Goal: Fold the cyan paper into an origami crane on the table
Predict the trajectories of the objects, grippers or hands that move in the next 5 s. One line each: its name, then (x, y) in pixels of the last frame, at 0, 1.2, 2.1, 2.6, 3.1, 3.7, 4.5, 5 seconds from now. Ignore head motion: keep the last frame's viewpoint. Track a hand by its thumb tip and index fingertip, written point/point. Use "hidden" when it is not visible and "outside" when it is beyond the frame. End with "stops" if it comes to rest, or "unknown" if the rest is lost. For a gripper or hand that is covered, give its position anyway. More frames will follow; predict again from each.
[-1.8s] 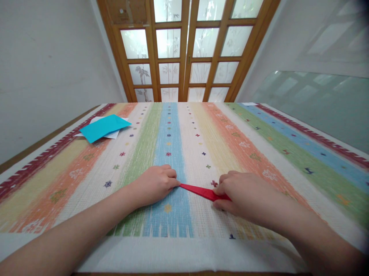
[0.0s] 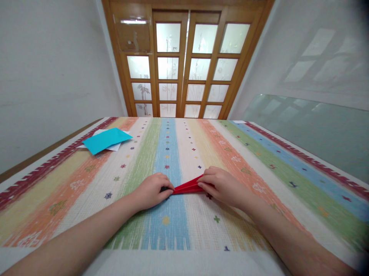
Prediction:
red paper airplane: (192, 186) (197, 188) (191, 176) (192, 171) (190, 174) (192, 173) (230, 156) (247, 148)
left hand: (172, 191)/(175, 193) (170, 185)/(170, 187) (169, 179)/(171, 174) (165, 175)/(168, 171) (165, 177)/(169, 172) (166, 176)/(169, 172) (159, 166)/(158, 158) (159, 166)/(159, 160)
right hand: (200, 184)/(199, 188) (206, 187)/(208, 191) (206, 174)/(204, 174) (206, 178)/(200, 163) (206, 179)/(199, 171) (209, 171)/(204, 172) unknown

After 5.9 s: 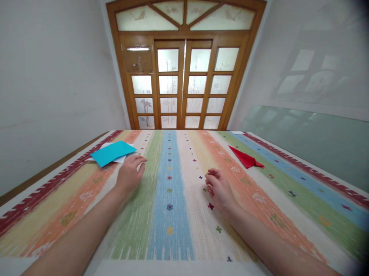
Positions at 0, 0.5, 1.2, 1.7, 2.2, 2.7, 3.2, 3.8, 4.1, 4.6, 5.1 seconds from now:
cyan origami paper: (113, 153) (113, 152) (137, 140) (184, 181) (183, 186) (184, 188) (183, 186) (182, 186) (182, 186) (181, 190) (184, 193)
left hand: (144, 165)/(147, 162) (117, 167)/(116, 166) (146, 167)/(146, 153) (195, 238)/(207, 215) (159, 169)/(156, 161) (168, 183)/(169, 184) (166, 183)/(166, 184) (160, 179)/(163, 178) (159, 173)/(162, 180) (164, 183)/(167, 176) (178, 203)/(181, 187)
right hand: (206, 174)/(210, 173) (203, 183)/(202, 181) (199, 181)/(197, 178) (197, 181)/(190, 178) (199, 185)/(195, 178) (197, 181)/(193, 178) (196, 182)/(193, 177) (203, 180)/(201, 181) (204, 181)/(202, 182) (198, 185)/(195, 181) (195, 192)/(187, 182)

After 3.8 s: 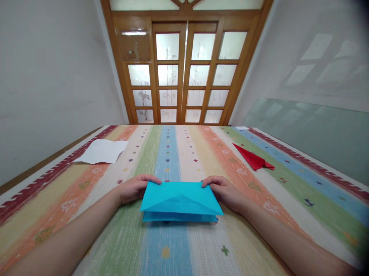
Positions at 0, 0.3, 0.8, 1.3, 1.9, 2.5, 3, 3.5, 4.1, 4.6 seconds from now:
cyan origami paper: (180, 199) (180, 198) (179, 202) (182, 207) (178, 207) (179, 207) (180, 208) stops
left hand: (155, 184)/(159, 183) (153, 178)/(158, 186) (159, 189)/(164, 180) (175, 214)/(180, 193) (171, 215)/(170, 189) (167, 215)/(151, 202) (165, 213)/(148, 206) (167, 210)/(149, 206) (169, 201)/(167, 191) (169, 200)/(169, 188)
right hand: (206, 186)/(203, 187) (207, 187)/(204, 189) (199, 191)/(196, 187) (196, 200)/(187, 188) (197, 215)/(191, 190) (211, 214)/(202, 194) (213, 213)/(215, 221) unknown

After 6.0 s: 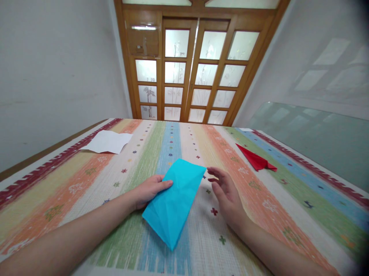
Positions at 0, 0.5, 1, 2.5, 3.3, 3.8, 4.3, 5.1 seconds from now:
cyan origami paper: (175, 199) (175, 219) (181, 195) (178, 199) (177, 193) (179, 199) (180, 198) (182, 197)
left hand: (174, 183)/(176, 187) (176, 208)/(176, 208) (172, 191)/(177, 187) (174, 199)/(179, 186) (174, 219)/(183, 223) (176, 204)/(182, 187) (175, 202)/(181, 185) (177, 204)/(183, 202)
right hand: (213, 183)/(209, 170) (201, 181)/(196, 174) (197, 188)/(200, 188) (194, 213)/(190, 212) (192, 213)/(193, 212) (194, 207)/(193, 211) (204, 212)/(214, 224) (195, 208)/(200, 203)

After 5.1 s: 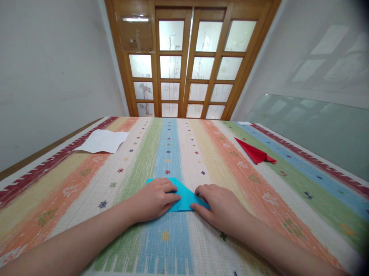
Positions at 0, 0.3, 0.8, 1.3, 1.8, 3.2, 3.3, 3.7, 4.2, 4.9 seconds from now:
cyan origami paper: (181, 195) (181, 196) (182, 190) (184, 189) (178, 189) (177, 198) (177, 198) (177, 200) (178, 201) (182, 201)
left hand: (176, 203)/(182, 201) (176, 202)/(181, 200) (178, 200)/(177, 196) (181, 188)/(179, 199) (174, 183)/(177, 184) (173, 195)/(176, 180) (173, 195)/(177, 181) (173, 197)/(182, 188) (173, 201)/(185, 198) (173, 200)/(183, 189)
right hand: (194, 206)/(199, 200) (196, 205)/(196, 198) (202, 195)/(202, 199) (188, 237)/(181, 226) (201, 184)/(205, 162) (195, 208)/(185, 206) (193, 210)/(185, 207) (190, 215)/(183, 209) (191, 211)/(180, 203) (204, 225)/(204, 214)

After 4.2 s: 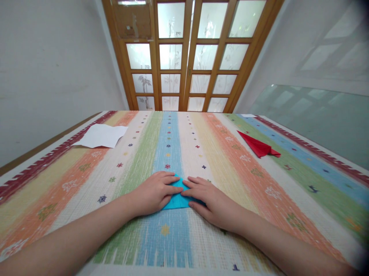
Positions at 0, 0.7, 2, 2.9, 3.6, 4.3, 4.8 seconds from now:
cyan origami paper: (178, 195) (182, 196) (183, 194) (184, 188) (184, 188) stops
left hand: (173, 195)/(185, 192) (173, 195)/(183, 184) (175, 207)/(187, 189) (173, 198)/(184, 187) (173, 198)/(186, 188) (176, 202)/(187, 188) (173, 199)/(186, 190)
right hand: (191, 205)/(181, 197) (204, 220)/(205, 208) (197, 196)/(191, 190) (199, 188)/(192, 183) (200, 188)/(192, 186) stops

